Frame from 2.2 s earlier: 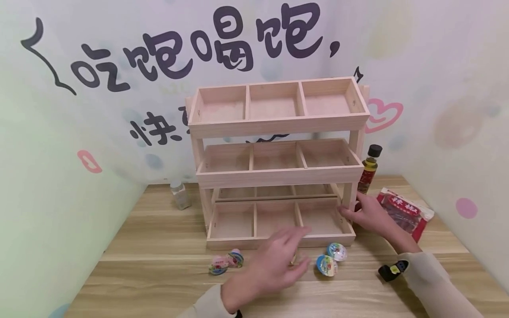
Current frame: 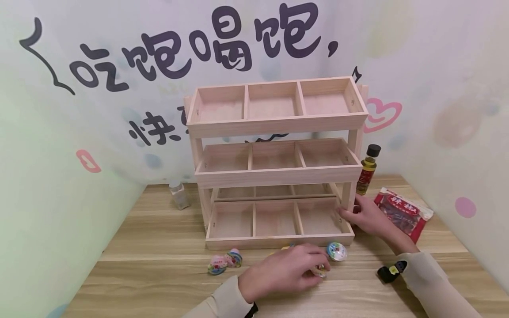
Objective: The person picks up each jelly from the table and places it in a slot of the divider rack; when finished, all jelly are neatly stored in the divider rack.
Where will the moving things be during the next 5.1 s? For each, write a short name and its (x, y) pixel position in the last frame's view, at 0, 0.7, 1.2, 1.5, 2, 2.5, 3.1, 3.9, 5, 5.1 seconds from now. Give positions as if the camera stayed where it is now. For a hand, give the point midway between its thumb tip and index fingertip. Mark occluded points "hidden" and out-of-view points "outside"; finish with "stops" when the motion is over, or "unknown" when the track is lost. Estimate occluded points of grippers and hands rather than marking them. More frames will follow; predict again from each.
blue jelly cup with orange contents: (320, 269) (318, 252) (309, 226) (310, 215) (312, 216) (309, 218) (310, 219) hidden (309, 221) (309, 221)
left hand: (324, 274) (323, 256) (315, 228) (316, 218) (315, 220) (312, 222) (312, 223) (325, 233) (339, 260) (340, 261)

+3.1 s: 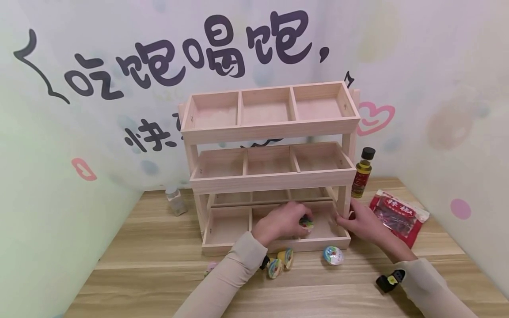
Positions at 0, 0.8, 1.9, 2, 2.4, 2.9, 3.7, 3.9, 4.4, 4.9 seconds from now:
blue and white jelly cup: (332, 256) (332, 256) (334, 262) (335, 263) (332, 269) (333, 271) (328, 263) (324, 251) (315, 218) (325, 218)
left hand: (308, 227) (321, 238) (335, 265) (337, 265) (334, 273) (337, 274) (334, 267) (331, 256) (321, 222) (329, 220)

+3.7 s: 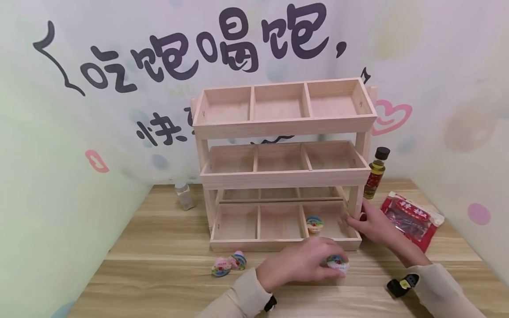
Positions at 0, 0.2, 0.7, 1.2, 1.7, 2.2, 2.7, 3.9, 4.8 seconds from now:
blue and white jelly cup: (337, 263) (334, 252) (324, 217) (335, 218) (335, 225) stops
left hand: (344, 268) (342, 257) (332, 222) (340, 220) (337, 229) (339, 226) (338, 227) (335, 220) (305, 248)

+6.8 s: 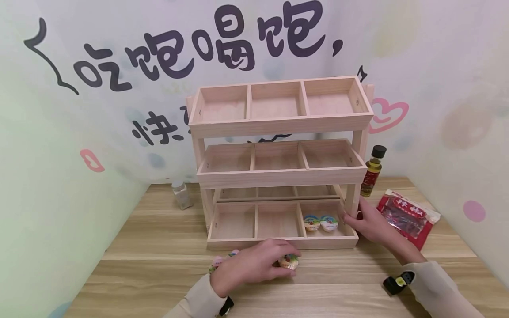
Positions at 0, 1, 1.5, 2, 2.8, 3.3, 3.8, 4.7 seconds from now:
yellow jelly cup: (289, 261) (288, 243) (285, 221) (290, 220) (292, 222) stops
left hand: (297, 264) (298, 244) (294, 223) (297, 223) (298, 225) (298, 222) (282, 223) (272, 269)

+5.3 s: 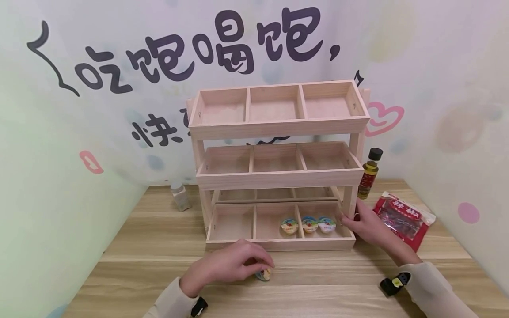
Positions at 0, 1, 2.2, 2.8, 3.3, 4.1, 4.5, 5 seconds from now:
yellow jelly cup: (264, 273) (269, 266) (271, 259) (273, 226) (269, 220) (271, 228) stops
left hand: (269, 268) (279, 268) (279, 257) (279, 227) (275, 222) (277, 231) stops

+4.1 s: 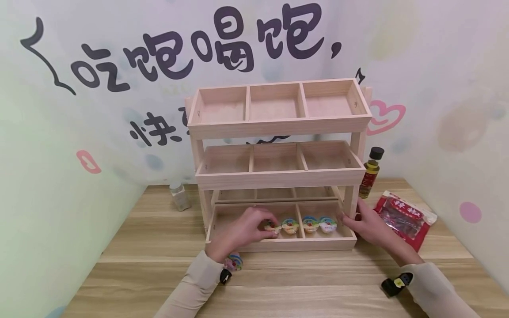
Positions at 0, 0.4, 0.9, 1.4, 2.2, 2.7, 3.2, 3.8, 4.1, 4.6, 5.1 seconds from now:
pink jelly cup: (235, 261) (235, 261) (235, 261) (235, 261) (239, 262) (246, 265) (245, 263) (247, 263) (242, 249) (242, 231) (240, 226)
left hand: (277, 231) (278, 231) (275, 229) (256, 241) (242, 263) (246, 264) (247, 267) (252, 264) (246, 251) (247, 231) (244, 226)

